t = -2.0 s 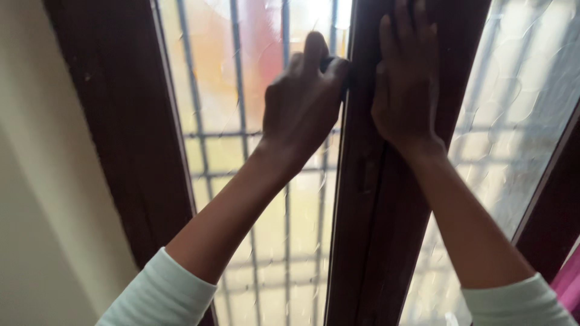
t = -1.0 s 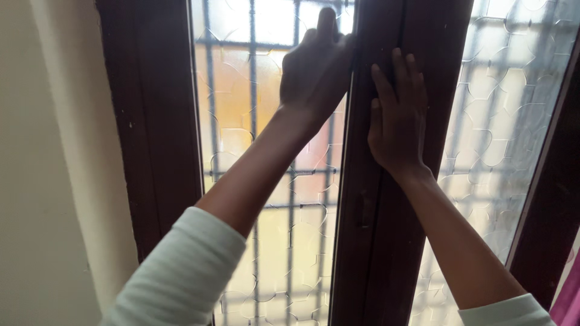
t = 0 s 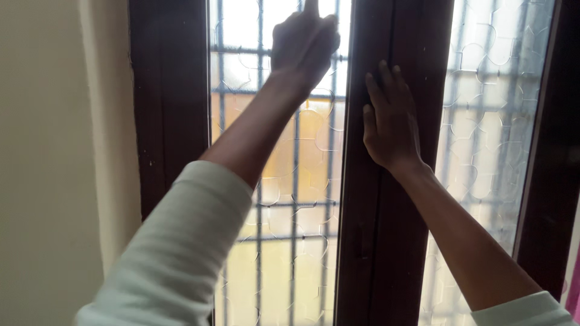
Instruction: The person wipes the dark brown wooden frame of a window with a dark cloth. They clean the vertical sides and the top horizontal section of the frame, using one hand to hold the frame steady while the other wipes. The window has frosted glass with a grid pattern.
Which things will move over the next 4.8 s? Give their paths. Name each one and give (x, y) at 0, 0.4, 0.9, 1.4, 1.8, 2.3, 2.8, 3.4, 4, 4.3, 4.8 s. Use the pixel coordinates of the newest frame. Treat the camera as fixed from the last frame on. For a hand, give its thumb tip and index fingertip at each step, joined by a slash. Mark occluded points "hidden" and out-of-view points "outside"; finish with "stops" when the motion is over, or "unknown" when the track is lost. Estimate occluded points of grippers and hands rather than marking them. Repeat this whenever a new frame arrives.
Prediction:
dark cloth: (321, 25) (337, 101) (337, 96) (336, 3) outside outside outside outside outside (309, 7) (334, 3)
left hand: (323, 37)/(322, 37) (340, 102)/(337, 107) (337, 98)/(336, 96) (345, 5)/outside outside outside outside outside outside outside/(311, 2) outside
right hand: (371, 108)/(373, 76) (386, 94)/(385, 65) (376, 69)/(375, 37) (377, 56)/(383, 20) (377, 36)/(377, 8) (366, 27)/outside (367, 29)/outside (357, 34)/outside (360, 39)/outside (364, 22)/outside outside

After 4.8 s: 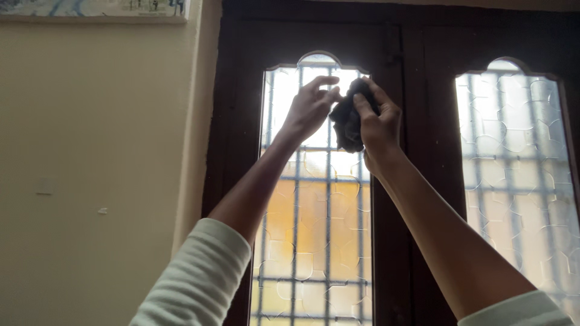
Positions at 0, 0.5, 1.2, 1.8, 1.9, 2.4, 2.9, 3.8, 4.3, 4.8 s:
dark cloth: (351, 116) (367, 64) (315, 56) (282, 71) (305, 66) (310, 67) (278, 86) (312, 142) (310, 164) (311, 178)
left hand: (339, 89)/(336, 77) (250, 103)/(239, 79) (252, 108)/(240, 81) (249, 109)/(241, 83) (248, 111)/(239, 85) (250, 114)/(241, 89) (250, 118)/(241, 93) (242, 174)/(237, 148) (238, 198)/(231, 171) (239, 198)/(232, 173)
right hand: (357, 97)/(361, 82) (358, 62)/(373, 62) (310, 58)/(319, 56) (280, 74)/(272, 72) (298, 67)/(295, 70) (307, 71)/(303, 73) (278, 93)/(265, 91) (304, 150)/(298, 138) (316, 179)/(310, 157) (314, 194)/(303, 175)

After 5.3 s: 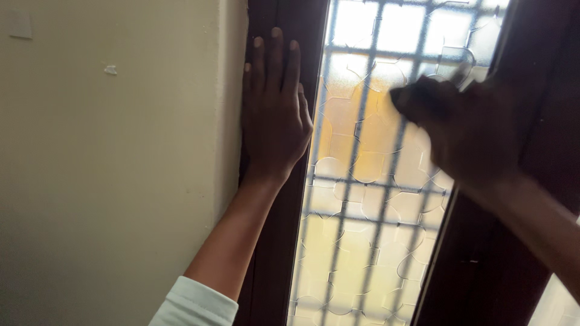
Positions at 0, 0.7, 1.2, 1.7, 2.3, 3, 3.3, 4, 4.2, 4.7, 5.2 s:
dark cloth: (417, 100) (419, 103) (420, 131) (423, 172) (426, 199) (435, 173) (438, 173) (382, 179) (352, 264) (369, 193) (365, 231)
left hand: (297, 83)/(293, 40) (295, 97)/(292, 56) (298, 102)/(291, 62) (294, 105)/(290, 65) (296, 155)/(293, 119) (298, 158)/(294, 121) (295, 158)/(292, 121) (291, 166)/(294, 130) (290, 170)/(294, 134) (289, 170)/(293, 137) (285, 187)/(291, 154)
right hand: (416, 112)/(401, 95) (402, 126)/(405, 107) (424, 155)/(415, 136) (428, 194)/(411, 172) (417, 211)/(425, 184) (429, 192)/(433, 170) (431, 191)/(432, 166) (377, 196)/(368, 167) (342, 279)/(317, 263) (350, 211)/(340, 183) (359, 252)/(349, 227)

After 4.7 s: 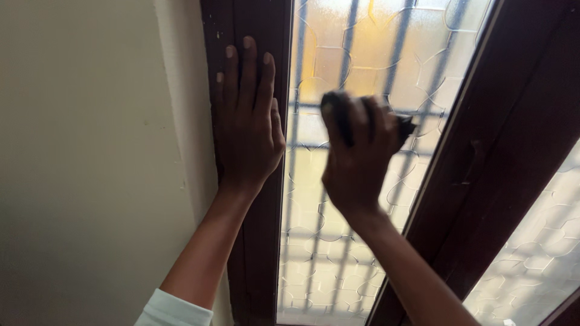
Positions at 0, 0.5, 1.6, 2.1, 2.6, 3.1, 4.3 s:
dark cloth: (359, 118) (355, 160) (324, 203) (323, 201) (338, 164) (325, 193) (353, 240)
left hand: (267, 96)/(268, 54) (264, 117)/(267, 76) (263, 129)/(265, 95) (264, 129)/(265, 96) (265, 130)/(267, 98) (264, 130)/(266, 95) (260, 161)/(262, 128)
right hand: (339, 140)/(326, 108) (349, 182)/(337, 157) (324, 221)/(325, 171) (325, 220)/(327, 170) (335, 186)/(332, 158) (325, 204)/(313, 180) (337, 248)/(321, 240)

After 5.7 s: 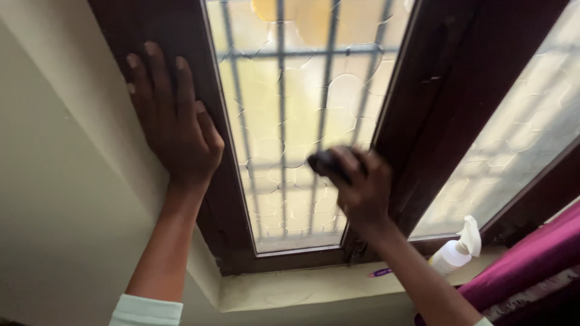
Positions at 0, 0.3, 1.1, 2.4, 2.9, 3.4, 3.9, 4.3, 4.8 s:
dark cloth: (335, 165) (333, 108) (338, 158) (341, 234) (285, 264) (299, 264) (332, 283) (385, 227) (349, 247)
left hand: (190, 102)/(183, 60) (193, 103)/(184, 60) (220, 167)/(202, 135) (243, 229)/(227, 208) (246, 235)/(229, 218) (242, 249)/(233, 229) (247, 254)/(232, 230) (316, 237)/(318, 212) (310, 205)/(306, 183)
right hand: (340, 176)/(322, 164) (339, 135)/(321, 108) (342, 175)/(330, 157) (337, 248)/(340, 231) (282, 278)/(282, 266) (301, 278)/(302, 257) (333, 296)/(336, 278) (383, 244)/(388, 227) (345, 261)/(346, 247)

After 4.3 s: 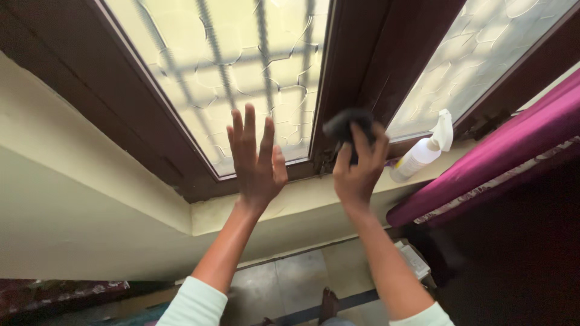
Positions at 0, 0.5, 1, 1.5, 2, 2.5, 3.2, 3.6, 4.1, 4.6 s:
dark cloth: (350, 127) (315, 155) (329, 107) (356, 32) (339, 25) (330, 50) outside outside outside outside
left hand: (273, 148)/(268, 117) (264, 113)/(253, 84) (264, 117)/(252, 89) (264, 115)/(252, 86) (234, 52)/outside (234, 48)/outside outside outside outside outside
right hand: (347, 145)/(353, 126) (312, 169)/(312, 155) (319, 117)/(315, 107) (351, 60)/(346, 47) (346, 45)/(335, 21) (332, 70)/(323, 57) outside outside outside outside

